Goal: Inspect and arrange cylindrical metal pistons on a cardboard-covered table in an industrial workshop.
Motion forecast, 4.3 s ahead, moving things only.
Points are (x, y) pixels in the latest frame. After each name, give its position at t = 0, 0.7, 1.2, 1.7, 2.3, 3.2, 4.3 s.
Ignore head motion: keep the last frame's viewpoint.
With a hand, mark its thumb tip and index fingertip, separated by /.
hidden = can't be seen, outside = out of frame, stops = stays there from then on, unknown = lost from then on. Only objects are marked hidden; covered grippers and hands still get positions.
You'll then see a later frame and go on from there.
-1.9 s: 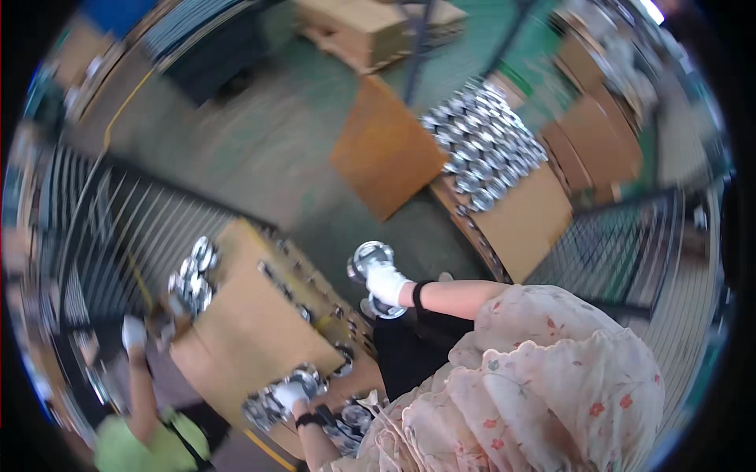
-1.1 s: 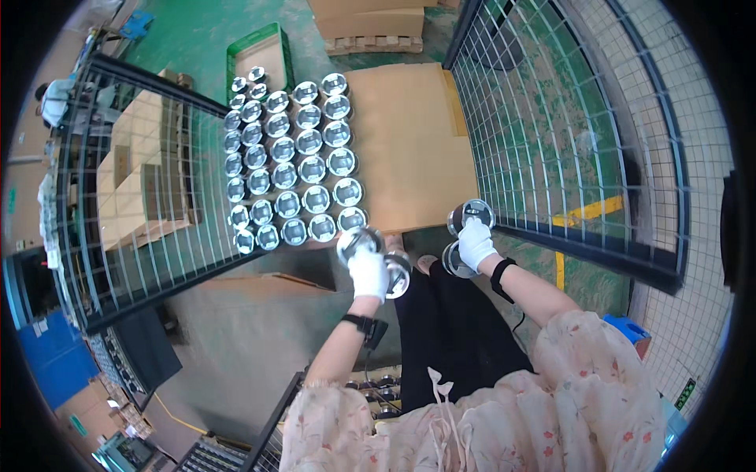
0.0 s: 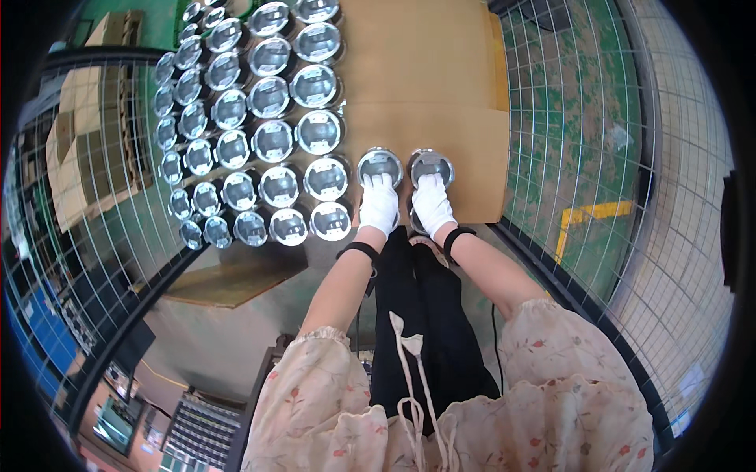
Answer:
metal piston: (431, 432) (431, 432) (431, 432) (429, 415) outside outside outside
left hand: (387, 199)/(384, 189) (388, 413)/(390, 407) (429, 403)/(430, 400) (421, 405)/(425, 400) outside outside outside
right hand: (416, 193)/(418, 183) (462, 231)/(462, 220) (363, 230)/(362, 226) (348, 369)/(347, 361) outside outside outside

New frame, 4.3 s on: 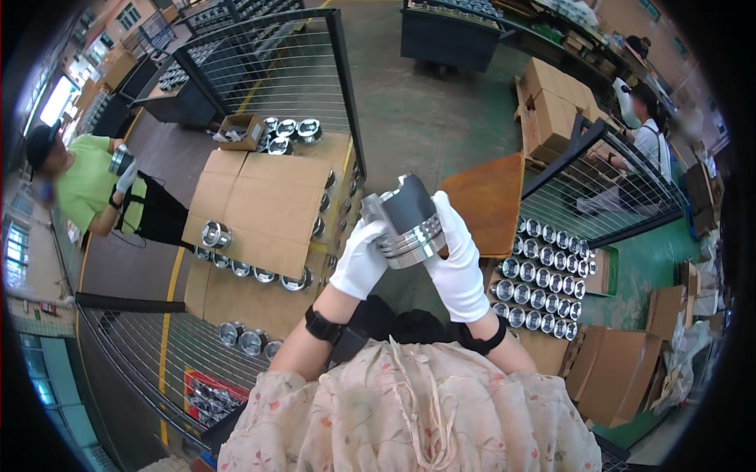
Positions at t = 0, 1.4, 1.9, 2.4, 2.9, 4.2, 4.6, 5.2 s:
metal piston: (405, 222) (272, 262) (242, 253) (243, 283) (254, 272) (379, 234) (477, 302) (525, 364)
metal piston: (216, 234) (216, 234) (217, 245) (219, 284) (234, 255) (380, 197) (500, 273) (548, 358)
flat cardboard sheet: (260, 212) (260, 212) (260, 214) (265, 217) (451, 156) (479, 208) stops
left hand: (381, 220)/(390, 200) (269, 254)/(269, 252) (233, 252)/(231, 258) (227, 292)/(228, 295) (228, 271)/(226, 268) (356, 220)/(350, 207) (471, 280)/(468, 274) (535, 339)/(537, 336)
right hand: (427, 247)/(437, 197) (339, 252)/(340, 242) (311, 242)/(324, 242) (302, 243)/(307, 246) (524, 209)/(518, 205) (511, 264)/(512, 262) (404, 409)/(401, 407) (291, 427)/(290, 427)

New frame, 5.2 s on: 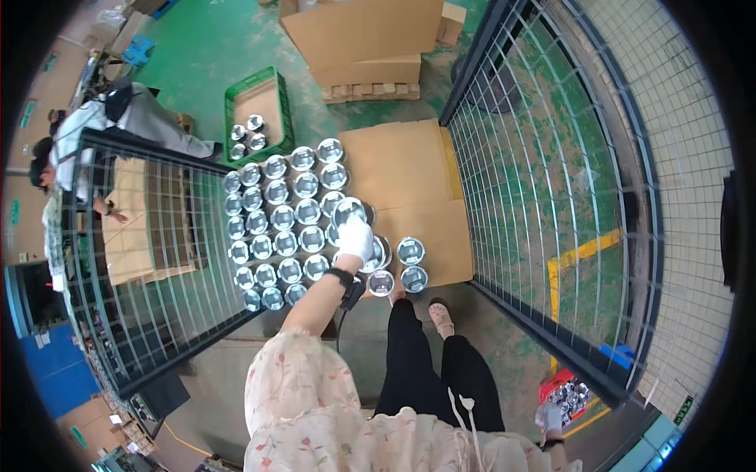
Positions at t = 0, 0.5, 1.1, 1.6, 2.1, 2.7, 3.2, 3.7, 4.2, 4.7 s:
metal piston: (372, 253) (348, 234) (346, 236) (346, 236) hidden hidden hidden hidden hidden hidden
metal piston: (350, 215) (335, 201) (339, 205) (339, 205) hidden hidden hidden hidden hidden hidden
metal piston: (401, 468) (401, 468) (401, 468) (401, 468) (401, 468) (401, 464) outside outside outside outside
left hand: (332, 243)/(327, 237) (346, 218)/(343, 213) (336, 353)/(339, 351) (393, 425)/(394, 419) (416, 438)/(415, 435) (390, 453)/(389, 452) outside outside outside outside
right hand: (528, 399)/(528, 400) (508, 441)/(504, 444) (448, 318)/(443, 315) (403, 295)/(407, 294) (348, 362)/(350, 360) (336, 411)/(336, 406) outside outside outside outside

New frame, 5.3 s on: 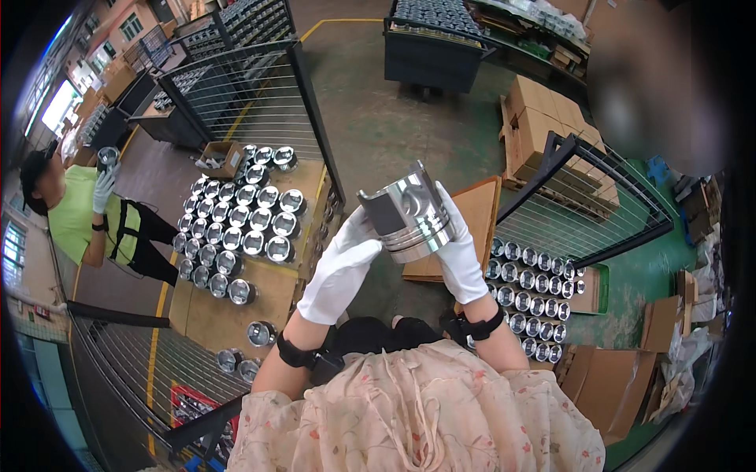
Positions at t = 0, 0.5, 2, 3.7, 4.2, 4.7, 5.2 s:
metal piston: (408, 215) (393, 223) (388, 225) (385, 263) (408, 268) (339, 250) (237, 308)
left hand: (367, 234)/(373, 204) (340, 240)/(350, 214) (374, 264)/(334, 215) (415, 291)/(356, 223) (416, 291)/(376, 235) (382, 293)/(346, 252) (261, 313)/(266, 318)
right hand: (423, 234)/(429, 189) (411, 240)/(407, 211) (406, 239)/(389, 223) (435, 212)/(393, 203) (426, 212)/(378, 214) (386, 221)/(362, 224) (341, 266)/(339, 272)

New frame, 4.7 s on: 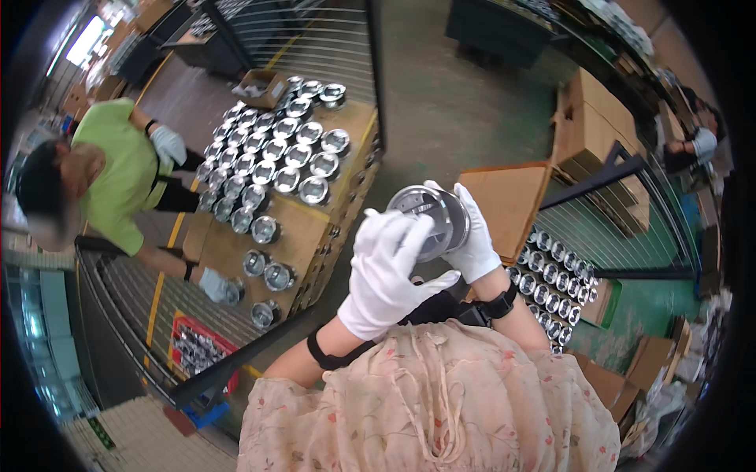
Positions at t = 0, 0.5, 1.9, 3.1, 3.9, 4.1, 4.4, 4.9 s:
metal piston: (428, 222) (301, 269) hidden (281, 273) stops
metal piston: (266, 229) (266, 229) (293, 221) (472, 215) (444, 228) (455, 214) (477, 219) (445, 216)
left hand: (445, 269)/(422, 219) (291, 257)/(294, 262) (273, 215)/(286, 216) (448, 195)/(457, 196) (415, 188)/(437, 194) (402, 152)/(444, 166) (421, 167)/(442, 165) (415, 205)/(435, 188)
right hand: (458, 189)/(430, 185) (388, 222)/(383, 226) (392, 230)/(390, 231) (468, 246)/(512, 172) (508, 224)/(492, 211) (479, 256)/(447, 233) (489, 235)/(458, 216) (466, 247)/(491, 200)

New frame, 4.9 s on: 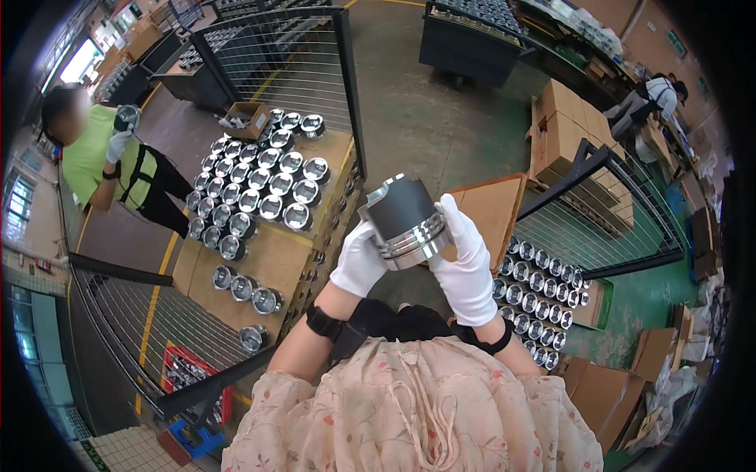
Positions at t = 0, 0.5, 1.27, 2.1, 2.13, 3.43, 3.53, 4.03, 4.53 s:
metal piston: (405, 222) (396, 234) (297, 275) (278, 272) stops
metal piston: (232, 247) (232, 247) (232, 247) (233, 256) (238, 256) (447, 214) (458, 216) (425, 217) (452, 210)
left hand: (378, 216)/(396, 200) (406, 260)/(368, 209) (292, 269)/(292, 269) (241, 255)/(241, 256) (244, 254)/(244, 256) (425, 237)/(423, 235) (416, 213)/(417, 223) (395, 177)/(422, 186) (394, 157)/(424, 174)
right hand: (429, 251)/(445, 201) (437, 220)/(410, 201) (353, 248)/(352, 251) (371, 254)/(373, 257) (374, 255)/(377, 257) (476, 211)/(431, 204) (482, 222)/(456, 189) (447, 242)/(470, 196) (456, 229)/(427, 210)

